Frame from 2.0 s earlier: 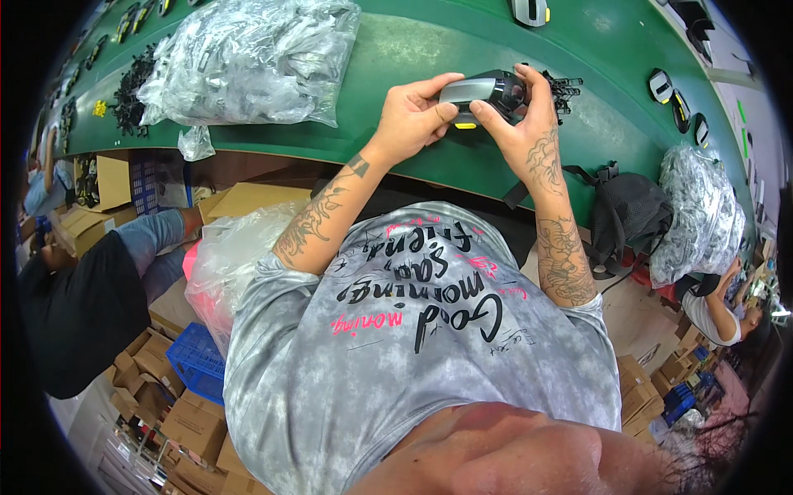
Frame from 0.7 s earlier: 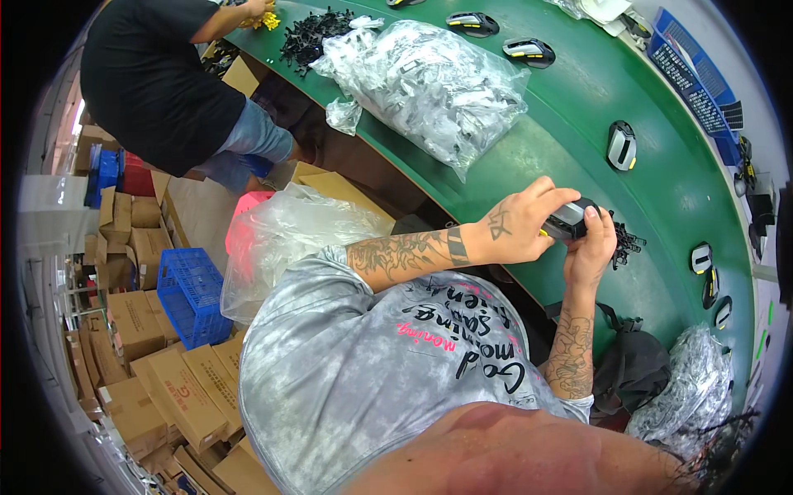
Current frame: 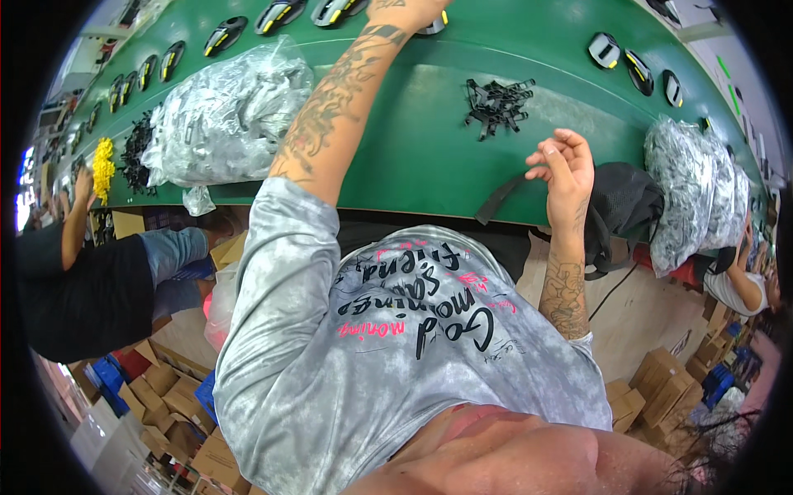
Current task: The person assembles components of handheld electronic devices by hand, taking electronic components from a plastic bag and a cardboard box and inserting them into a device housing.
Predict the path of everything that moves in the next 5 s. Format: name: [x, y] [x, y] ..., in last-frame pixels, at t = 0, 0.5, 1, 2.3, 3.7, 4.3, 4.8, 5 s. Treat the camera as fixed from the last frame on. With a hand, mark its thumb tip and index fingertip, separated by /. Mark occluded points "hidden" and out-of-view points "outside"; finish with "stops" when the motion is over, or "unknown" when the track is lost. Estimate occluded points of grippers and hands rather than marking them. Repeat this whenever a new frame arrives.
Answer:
black and silver mouse housing: [429, 20] [403, 109] [413, 118] [415, 121] [401, 123] [395, 118] [404, 132] [395, 131]
small black plastic clip: hidden hidden [524, 81] [577, 96] hidden hidden hidden hidden
left hand: outside [415, 140]/[392, 94] [406, 129]/[400, 97] [396, 128]/[398, 107] [397, 139]/[388, 105] [397, 135]/[380, 99] [400, 145]/[389, 111] [384, 136]/[380, 107]
right hand: [544, 144]/[548, 129] [531, 111]/[531, 97] [534, 78]/[532, 72] [572, 105]/[571, 97] [404, 137]/[434, 84] [416, 133]/[442, 117] [407, 140]/[435, 87] [408, 134]/[429, 85]

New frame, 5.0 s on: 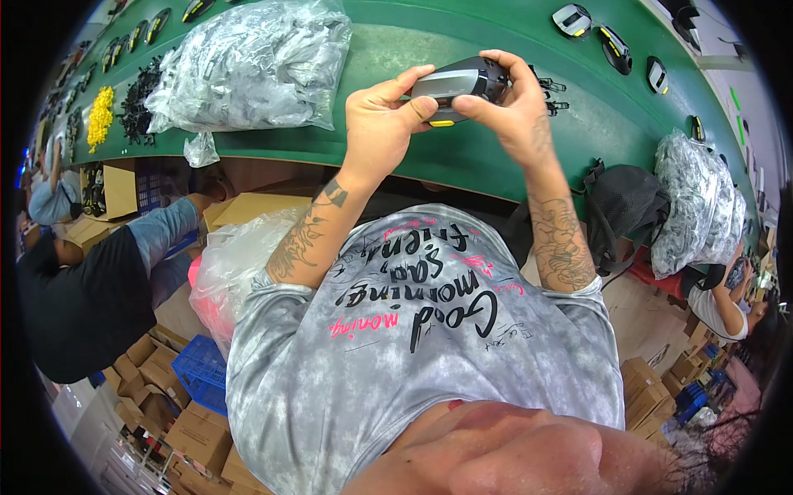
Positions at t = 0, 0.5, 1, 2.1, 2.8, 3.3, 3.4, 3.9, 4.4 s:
black and silver mouse housing: [458, 89] [483, 99] hidden hidden outside stops
small clear plastic bag: hidden hidden hidden [443, 76] [454, 80] [450, 80] [440, 84] [478, 98] [379, 89]
bunch of black plastic clips: hidden hidden hidden [441, 81] [451, 95] [454, 81] [445, 83] [497, 99] [530, 95]
left hand: [433, 98]/[432, 69] [459, 124]/[456, 68] outside [429, 72]/[433, 76] [458, 97]/[458, 104] [426, 74]/[441, 95] [424, 72]/[441, 92] [444, 89]/[429, 115] [384, 64]/[380, 57]
right hand: [459, 99]/[482, 59] [485, 90]/[481, 84] [578, 93]/[578, 80] [440, 86]/[438, 93] [483, 83]/[480, 94] [462, 99]/[469, 107] [458, 109]/[466, 111] [531, 83]/[526, 87] [540, 78]/[536, 81]

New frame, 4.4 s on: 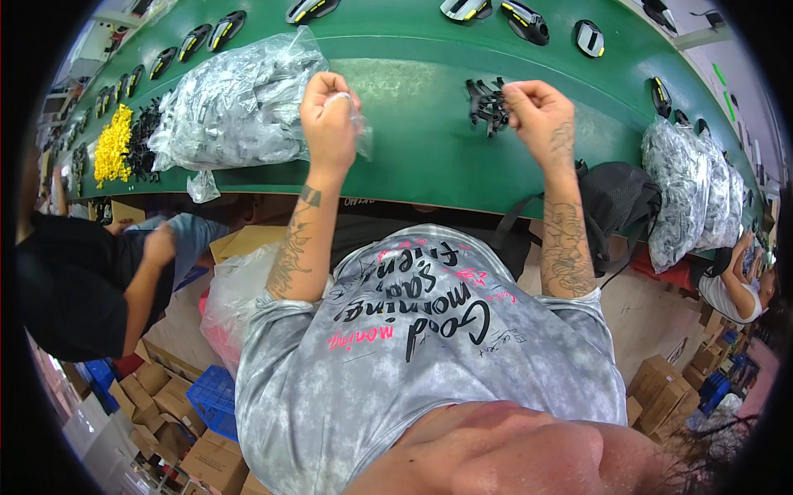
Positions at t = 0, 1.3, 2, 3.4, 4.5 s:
black and silver mouse housing: [466, 7] [412, 110] [415, 111] [417, 116] [312, 4]
small clear plastic bag: [352, 121] [377, 148] [389, 151] [381, 153] [369, 58]
small black plastic clip: hidden [549, 88] [429, 111] hidden hidden
left hand: [354, 98]/[350, 92] [398, 121]/[401, 100] [411, 129]/[413, 103] [386, 115]/[400, 102] [358, 58]/[353, 47]
right hand: [503, 88]/[502, 91] [535, 99]/[538, 99] [434, 107]/[446, 114] [419, 124]/[430, 86] [528, 137]/[531, 120]

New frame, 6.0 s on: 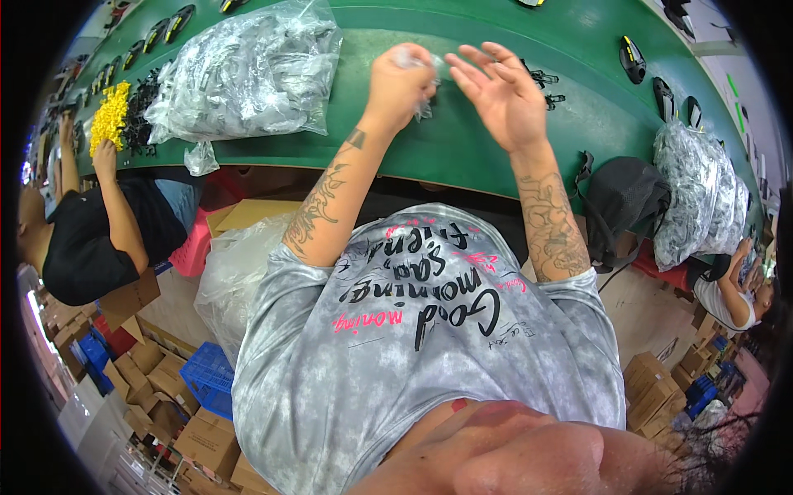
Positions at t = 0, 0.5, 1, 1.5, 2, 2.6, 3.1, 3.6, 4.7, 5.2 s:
black and silver mouse housing: outside outside outside outside outside [449, 70] [430, 80] [426, 79] [454, 84] [456, 74]
small clear plastic bag: [421, 80] [406, 78] [436, 55] [441, 109] [434, 114] [427, 118] [430, 126] [422, 126] [442, 142] [431, 140]
small black plastic clip: hidden [447, 87] [468, 65] [490, 96] [507, 124] [489, 61] [451, 71] [453, 77] hidden hidden
left hand: [433, 68]/[424, 53] [385, 56]/[381, 43] [430, 88]/[428, 103] [427, 60]/[412, 72] outside [445, 97]/[431, 65] [420, 97]/[428, 76] [413, 84]/[423, 78] [430, 73]/[440, 70] [427, 78]/[439, 62]
right hand: [493, 66]/[481, 47] [450, 98]/[441, 80] [463, 91]/[455, 86] [460, 120]/[450, 109] [519, 125]/[500, 114] [487, 70]/[482, 56] [446, 77]/[449, 69] [442, 85]/[465, 76] [470, 89]/[485, 68] [467, 100]/[492, 62]

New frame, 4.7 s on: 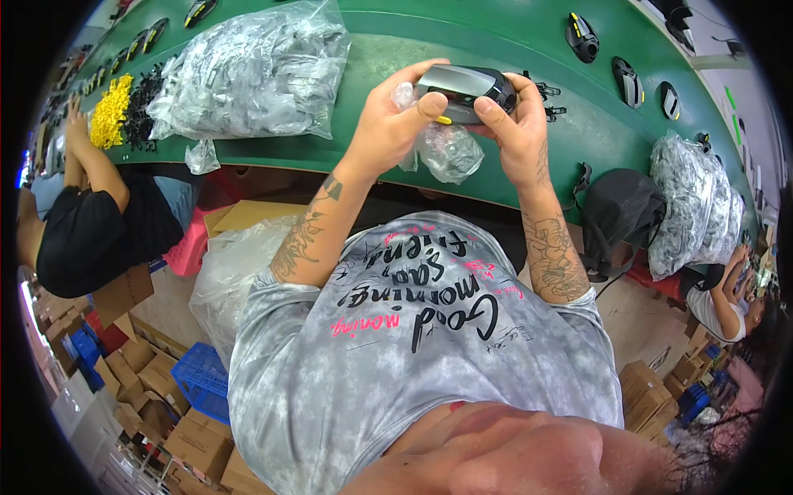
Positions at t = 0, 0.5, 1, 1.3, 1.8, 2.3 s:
small clear plastic bag: [447, 150] [438, 147] [443, 156] [446, 153] [441, 155] [431, 144]
left hand: [440, 82]/[449, 79] [438, 86]/[449, 71] [452, 93]/[450, 67] [450, 88]/[455, 74] [441, 79]/[455, 75] [421, 65]/[448, 65]
right hand: [478, 99]/[492, 79] [475, 110]/[500, 73] [504, 93]/[492, 83] [496, 95]/[498, 76] [471, 109]/[509, 80] [462, 113]/[498, 81]

